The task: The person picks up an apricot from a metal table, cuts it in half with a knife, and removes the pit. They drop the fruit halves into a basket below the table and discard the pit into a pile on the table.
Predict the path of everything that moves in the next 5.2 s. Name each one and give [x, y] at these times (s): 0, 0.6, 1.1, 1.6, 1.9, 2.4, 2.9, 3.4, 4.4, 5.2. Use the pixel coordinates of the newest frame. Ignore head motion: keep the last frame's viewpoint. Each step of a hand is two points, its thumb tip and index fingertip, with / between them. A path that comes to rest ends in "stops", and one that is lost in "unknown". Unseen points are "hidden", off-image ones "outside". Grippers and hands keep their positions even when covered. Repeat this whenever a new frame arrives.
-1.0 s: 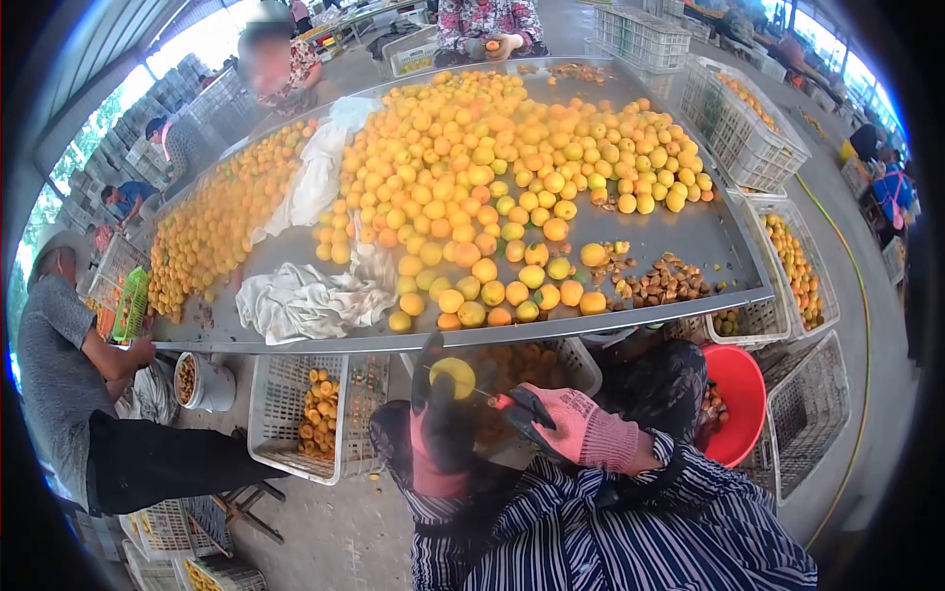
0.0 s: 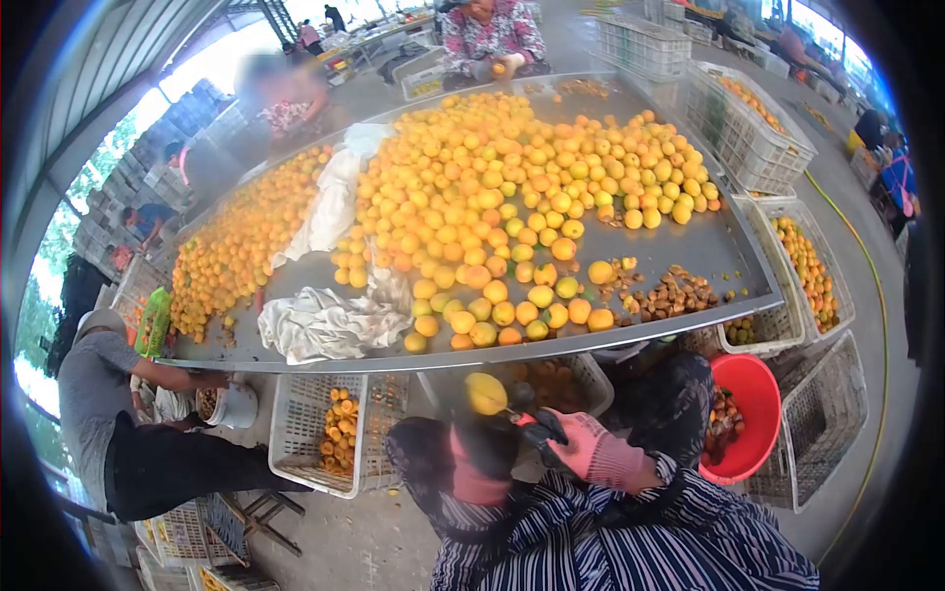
yellow apricot: [486, 393] [481, 396] [459, 403] [459, 407] [465, 417] [499, 422] [499, 420] [526, 447] [503, 459] [486, 451]
red-handled curved knife: [520, 418] [515, 415] [500, 431] [494, 430] [498, 443] [495, 399] [520, 382] [553, 414] [568, 383] [547, 441]
left hand: [462, 386]/[492, 371] [475, 394]/[485, 373] [447, 399]/[465, 382] [426, 396]/[467, 387] [434, 405]/[473, 402] [467, 403]/[502, 390] [491, 402]/[483, 379] [550, 436]/[524, 410] [479, 448]/[504, 428] [489, 442]/[487, 427]
right hand: [541, 442]/[533, 413] [541, 437]/[532, 412] [526, 453]/[514, 421] [506, 452]/[507, 421] [509, 463]/[489, 443] [515, 428]/[519, 376] [505, 425]/[515, 383] [532, 442]/[544, 404] [542, 410]/[536, 384] [514, 449]/[502, 426]

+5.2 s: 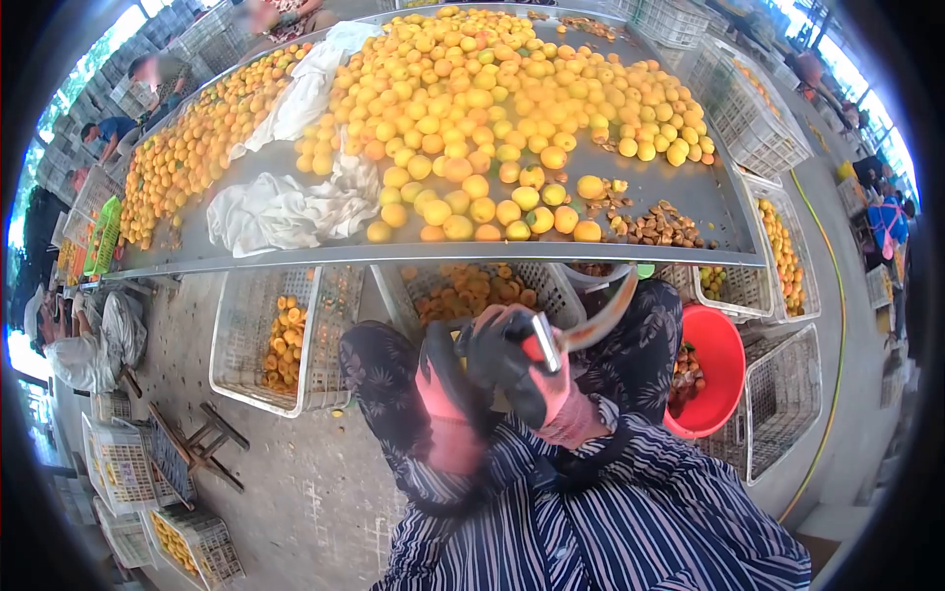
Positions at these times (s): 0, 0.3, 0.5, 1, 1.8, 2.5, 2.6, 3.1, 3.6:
yellow apricot: [464, 355] [433, 341] [424, 341] [422, 341] [446, 344] [445, 337] [447, 341] [446, 342] hidden
red-handled curved knife: [543, 344] [505, 353] [471, 397] [448, 392] [497, 346] [481, 364] [491, 353] [506, 366] [486, 383]
left hand: [471, 341]/[465, 326] [423, 331]/[433, 313] [425, 328]/[423, 316] [415, 325]/[411, 316] [451, 330]/[442, 315] [461, 347]/[445, 325] [464, 356]/[447, 318] [430, 317]/[454, 334] [458, 353]/[458, 335]
right hand: [502, 351]/[490, 320] [468, 367]/[464, 317] [454, 407]/[443, 360] [433, 390]/[423, 352] [472, 364]/[458, 339] [457, 373]/[451, 349] [464, 369]/[460, 345] [479, 374]/[467, 343] [471, 393]/[463, 360]

